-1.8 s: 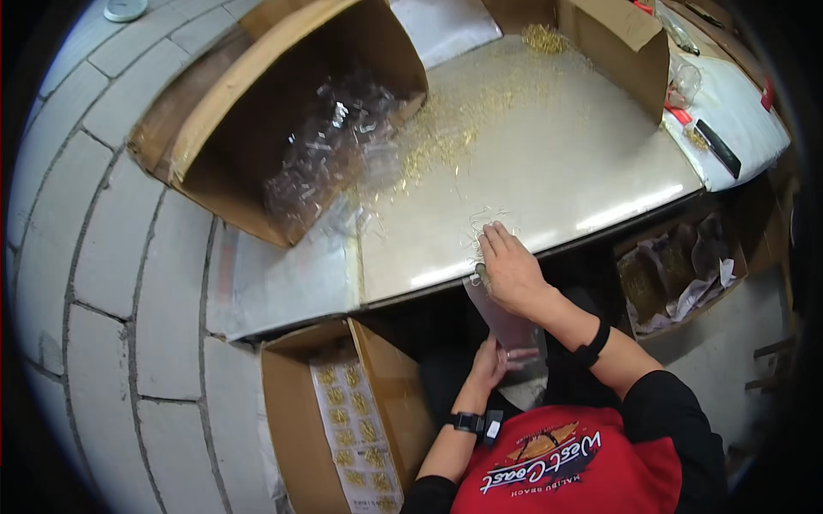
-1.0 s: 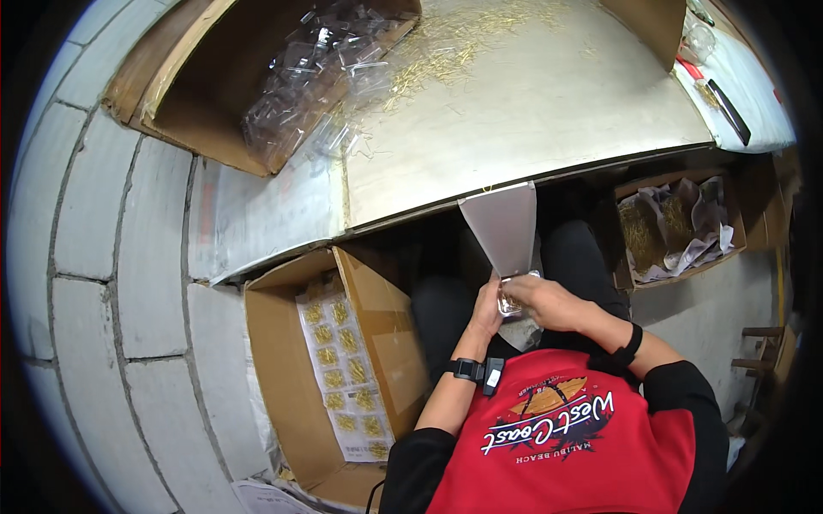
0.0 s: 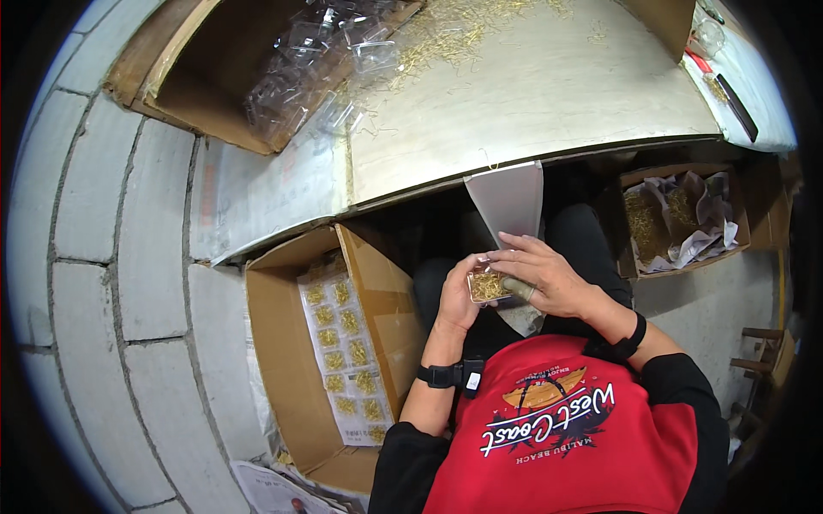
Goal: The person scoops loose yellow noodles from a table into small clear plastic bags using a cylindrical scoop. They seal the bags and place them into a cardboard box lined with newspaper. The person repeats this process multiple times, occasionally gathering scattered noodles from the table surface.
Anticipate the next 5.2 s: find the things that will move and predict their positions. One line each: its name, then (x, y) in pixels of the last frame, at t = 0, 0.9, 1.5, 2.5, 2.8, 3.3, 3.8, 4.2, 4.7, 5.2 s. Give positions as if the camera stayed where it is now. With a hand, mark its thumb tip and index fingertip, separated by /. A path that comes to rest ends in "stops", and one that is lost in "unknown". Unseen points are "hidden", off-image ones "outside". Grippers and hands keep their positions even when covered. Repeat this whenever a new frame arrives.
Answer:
small clear plastic box: (489, 284) (493, 272) (477, 277) (520, 272) (515, 282) (509, 276) (352, 282) (322, 406) (367, 425) (348, 400)
left hand: (469, 255)/(490, 257) (477, 251)/(493, 248) (456, 262)/(470, 256) (497, 242)/(515, 244) (494, 253)/(517, 262) (485, 247)/(508, 253) (312, 271)/(333, 271) (301, 407)/(308, 400) (347, 428)/(351, 428) (326, 406)/(325, 402)
right hand: (510, 287)/(494, 263) (520, 270)/(514, 223) (497, 224)/(482, 188) (492, 207)/(481, 177) (567, 246)/(559, 227) (534, 262)/(526, 238) (561, 246)/(552, 231) (565, 247)/(555, 236) (558, 266)/(549, 253) (563, 259)/(546, 245)

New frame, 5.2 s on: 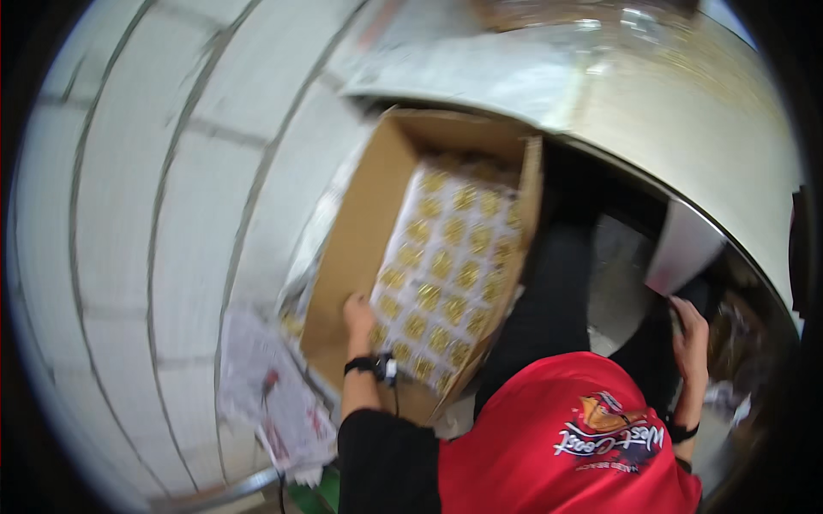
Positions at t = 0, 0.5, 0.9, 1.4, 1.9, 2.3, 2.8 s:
newspaper sheet: hidden outside (546, 511) outside outside hidden (732, 338)
left hand: (363, 299)/(364, 295) (420, 101)/(417, 96) (759, 277)/(754, 265) (741, 335)/(736, 322) (673, 430)/(689, 415) (709, 402)/(748, 386) (681, 194)/(676, 191)
right hand: (676, 321)/(675, 300) (646, 432)/(657, 420) (522, 489)/(520, 487) (553, 468)/(551, 467) outside/(666, 512) unknown

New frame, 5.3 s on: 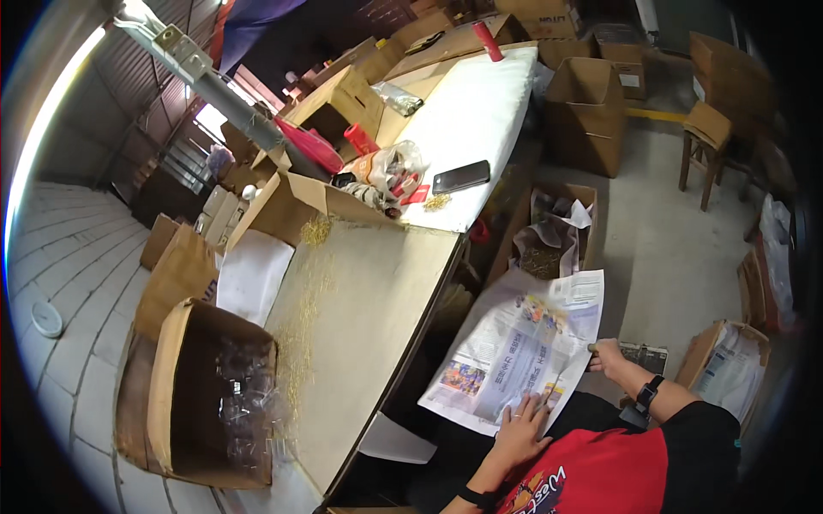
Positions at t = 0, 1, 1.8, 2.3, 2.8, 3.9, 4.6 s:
newspaper sheet: (517, 353) (500, 379) (470, 382) (481, 373) (493, 362) (472, 394) (466, 443)
left hand: (549, 436)/(545, 405) (456, 415)/(447, 409) (482, 394)/(477, 377) (417, 387)/(419, 374) (415, 412)/(426, 397) (451, 397)/(451, 391) (384, 461)/(386, 445)
right hand: (589, 347)/(587, 348) (545, 383)/(527, 372) (530, 389)/(511, 368) (583, 334)/(566, 329) (555, 278)/(549, 277) (495, 372)/(490, 368) (521, 342)/(531, 319)

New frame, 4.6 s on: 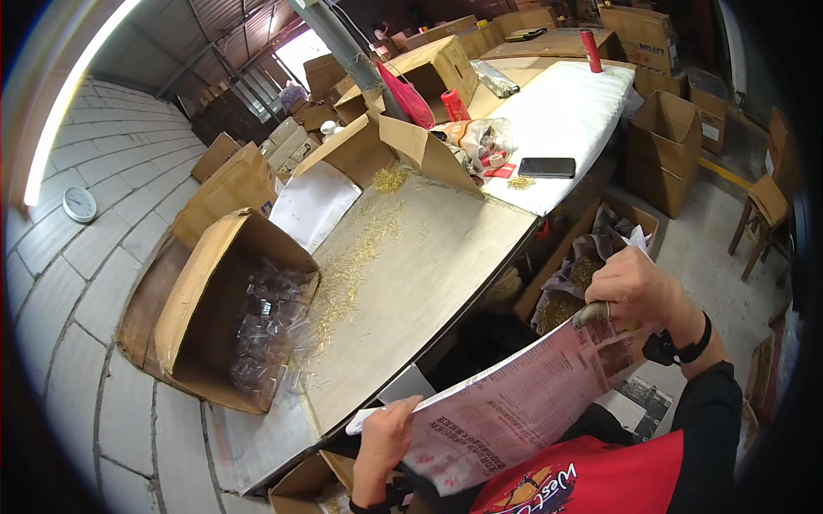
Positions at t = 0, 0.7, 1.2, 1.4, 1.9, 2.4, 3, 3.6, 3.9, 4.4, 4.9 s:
newspaper sheet: (514, 405) (222, 476) outside outside outside outside outside outside (302, 498) (302, 498) outside
bunch of thin yellow pins: hidden hidden hidden hidden hidden hidden hidden hidden hidden (396, 307) (408, 280)
left hand: (408, 414)/(416, 398) outside outside outside outside (402, 485)/(381, 476) (406, 486)/(386, 476) (414, 496)/(399, 484) (332, 491)/(325, 482) (279, 444)/(278, 438) (416, 509)/(393, 498)
right hand: (586, 320)/(599, 301) (283, 377)/(276, 385) (321, 486)/(318, 485) (333, 480)/(335, 479) (358, 474)/(360, 475) (343, 454)/(333, 455) (382, 454)/(368, 458) (392, 396)/(373, 389) (388, 280)/(392, 259) (408, 290)/(388, 287) (413, 274)/(402, 267)

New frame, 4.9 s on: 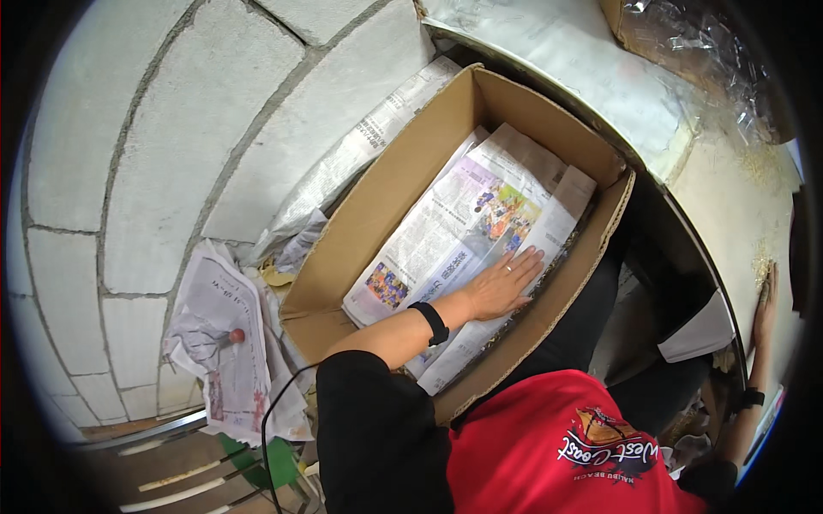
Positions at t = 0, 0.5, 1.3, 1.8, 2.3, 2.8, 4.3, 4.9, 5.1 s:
newspaper sheet: (465, 251) (472, 247) (484, 248) stops
small clear plastic box: hidden hidden hidden (682, 59) (679, 301) (673, 342) (628, 348) (639, 345) (657, 336)
bunch of thin yellow pins: (761, 267) (757, 265) (748, 262) (755, 254) (757, 292) (757, 292) (629, 350) (641, 346) (658, 337)
left hand: (526, 299)/(539, 263) (528, 297)/(542, 265) (678, 91)/(670, 78) (698, 78)/(683, 58) (696, 260)/(689, 294) (688, 300)/(688, 315) (640, 313)/(638, 334) (649, 322)/(651, 329) (663, 306)/(664, 313)

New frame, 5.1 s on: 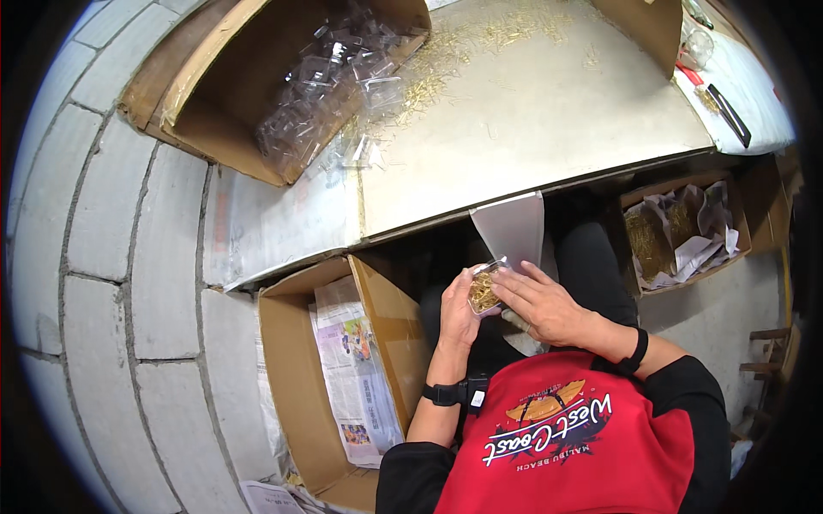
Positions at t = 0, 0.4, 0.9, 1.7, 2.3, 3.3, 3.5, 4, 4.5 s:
small clear plastic box: (487, 290) (487, 281) (485, 285) (481, 305) (522, 300) (527, 304) (526, 310) (516, 293) (516, 284)
bunch of thin yellow pins: (484, 293) (486, 283) (484, 288) (480, 306) (521, 300) (525, 305) (522, 314) (518, 295) (516, 285)
left hand: (468, 271)/(485, 266) (469, 268)/(483, 261) (460, 273)/(478, 264) (465, 288)/(481, 290) (500, 274)/(520, 279) (505, 279)/(526, 283) (513, 294)/(526, 297) (512, 278)/(516, 273) (502, 261)/(512, 261)
right hand: (510, 318)/(496, 286) (508, 295)/(498, 262) (513, 287)/(501, 245) (451, 116)/(439, 102) (507, 193)/(492, 169) (565, 283)/(549, 270) (556, 287)/(546, 275) (531, 273)/(527, 263) (525, 269)/(522, 253)

